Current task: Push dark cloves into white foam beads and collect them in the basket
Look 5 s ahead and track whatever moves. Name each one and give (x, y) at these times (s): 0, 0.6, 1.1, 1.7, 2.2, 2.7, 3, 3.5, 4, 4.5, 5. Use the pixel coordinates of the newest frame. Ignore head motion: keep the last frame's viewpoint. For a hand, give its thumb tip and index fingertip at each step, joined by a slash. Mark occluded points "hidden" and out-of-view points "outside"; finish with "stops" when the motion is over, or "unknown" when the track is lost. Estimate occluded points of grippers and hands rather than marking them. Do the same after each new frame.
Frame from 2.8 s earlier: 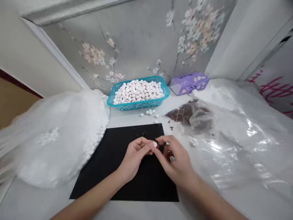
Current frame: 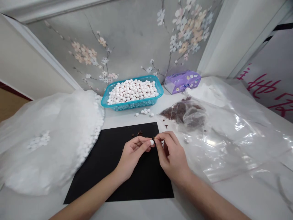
white foam bead: (137, 114) (137, 114) (137, 114) (137, 114) (137, 114) (137, 114) (137, 114) (137, 114) (137, 114) (138, 116) (149, 145)
dark clove: hidden hidden hidden hidden hidden (141, 135) (147, 142) (151, 138) (157, 133) (151, 140) (153, 141)
left hand: (151, 142)/(152, 143) (149, 141)/(150, 144) (149, 142)/(150, 145) (111, 88)/(112, 83) (133, 136)/(135, 135) (141, 134)/(138, 131) (146, 138)/(140, 142) (149, 141)/(144, 141) (147, 133)/(146, 127) (140, 119)/(140, 117) (149, 144)/(149, 145)
right hand: (158, 142)/(156, 144) (154, 145)/(152, 142) (154, 146)/(150, 144) (154, 143)/(153, 137) (155, 143)/(152, 141) (153, 145)/(149, 136) (151, 147)/(147, 145) (156, 141)/(151, 138) (158, 134)/(158, 136) (158, 143)/(154, 146) (158, 144)/(155, 145)

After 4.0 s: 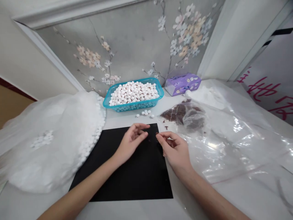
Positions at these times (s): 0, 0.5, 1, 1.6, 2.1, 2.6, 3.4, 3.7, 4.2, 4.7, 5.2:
white foam bead: (137, 116) (139, 116) (149, 145) (148, 145) (148, 144) (147, 141) hidden hidden hidden hidden hidden
white foam bead: (152, 116) (152, 116) (152, 116) (152, 116) (152, 116) (152, 116) (152, 116) (152, 116) (152, 116) (151, 128) (150, 143)
dark clove: (157, 134) (151, 141) (153, 141) (150, 143) (150, 144) hidden hidden hidden hidden hidden hidden
dark clove: hidden hidden hidden hidden hidden hidden hidden (141, 139) (149, 142) (152, 139) (153, 140)
left hand: (147, 133)/(146, 128) (141, 119)/(140, 117) (149, 144)/(149, 145) (148, 144)/(148, 146) (148, 144)/(147, 146) (146, 139)/(146, 141) (134, 137)/(139, 134) (140, 139)/(142, 139) (147, 140)/(144, 140) (154, 117)/(157, 116) (150, 145)/(150, 145)
right hand: (158, 135)/(158, 137) (158, 144)/(154, 146) (158, 144)/(155, 145) (155, 148)/(152, 147) (151, 149)/(150, 147) (151, 148)/(152, 139) (157, 141)/(156, 138) (154, 143)/(150, 136) (153, 146)/(149, 146) (157, 141)/(154, 141) (158, 143)/(154, 142)

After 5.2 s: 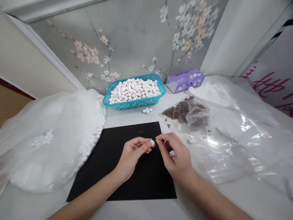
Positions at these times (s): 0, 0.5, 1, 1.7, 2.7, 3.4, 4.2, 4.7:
left hand: (152, 145)/(152, 144) (151, 144)/(152, 144) (151, 143)/(152, 143) (151, 144)/(152, 145) (150, 143)/(150, 146) (151, 143)/(151, 147) (151, 141)/(150, 150) (150, 141)/(150, 147)
right hand: (160, 142)/(156, 141) (157, 147)/(154, 144) (154, 147)/(152, 145) (160, 145)/(156, 146) (156, 147)/(153, 148) (156, 148)/(154, 153) (155, 148)/(155, 145) (155, 147)/(152, 145)

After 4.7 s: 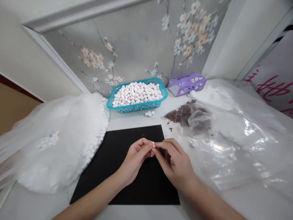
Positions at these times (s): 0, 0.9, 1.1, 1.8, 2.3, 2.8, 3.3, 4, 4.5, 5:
white foam bead: hidden hidden hidden (153, 143) (156, 143) (155, 142) (154, 142) (154, 140) (114, 86) hidden
left hand: (153, 144)/(152, 150) (143, 129)/(146, 124) (145, 120)/(147, 115) (153, 142)/(156, 143) (156, 145)/(159, 143) (155, 145)/(156, 140) (155, 145)/(156, 140) (155, 144)/(157, 139) (117, 93)/(114, 83) (115, 104)/(116, 100)
right hand: (158, 150)/(155, 148) (156, 147)/(151, 141) (157, 146)/(152, 149) (165, 142)/(162, 140) (164, 143)/(161, 142) (161, 146)/(160, 141) (160, 146)/(157, 142) (162, 148)/(157, 142) (167, 144)/(161, 137) (166, 143)/(162, 139)

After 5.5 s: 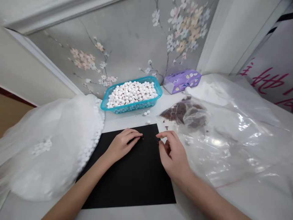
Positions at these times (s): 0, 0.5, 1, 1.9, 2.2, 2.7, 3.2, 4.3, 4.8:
white foam bead: (148, 122) (148, 122) (148, 122) (151, 130) (151, 146) (149, 146) (148, 144) hidden hidden
dark clove: (142, 137) (148, 144) (147, 144) (152, 140) (156, 138) (152, 142) (150, 143) hidden hidden
left hand: (138, 139)/(144, 137) (146, 143)/(143, 136) (146, 143)/(142, 144) (152, 133)/(152, 129) (151, 149)/(151, 146) (150, 147)/(150, 146) (147, 146)/(148, 145) (109, 97)/(104, 87) (18, 147)/(20, 154)
right hand: (162, 142)/(157, 139) (155, 145)/(151, 140) (154, 152)/(145, 151) (156, 143)/(154, 144) (160, 142)/(157, 141) (156, 145)/(154, 146) (153, 148)/(151, 144) (157, 145)/(156, 136) unknown

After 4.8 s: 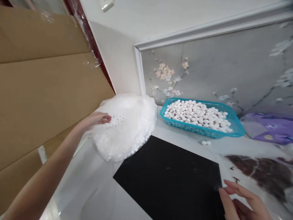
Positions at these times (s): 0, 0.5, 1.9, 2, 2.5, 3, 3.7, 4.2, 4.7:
white foam bead: hidden hidden (175, 184) (180, 191) stops
white foam bead: hidden hidden hidden hidden hidden (178, 176) (179, 173) (178, 171) (178, 170)
dark clove: hidden hidden hidden hidden (193, 160) (189, 161) (182, 171) (181, 169) (180, 168)
left hand: (111, 111)/(109, 116) (126, 120)/(124, 118) (175, 178)/(185, 181) (176, 173)/(182, 175) (177, 207)/(179, 205) (179, 179)/(182, 177) (178, 174)/(180, 174) (178, 173)/(180, 173) (176, 171)/(180, 171)

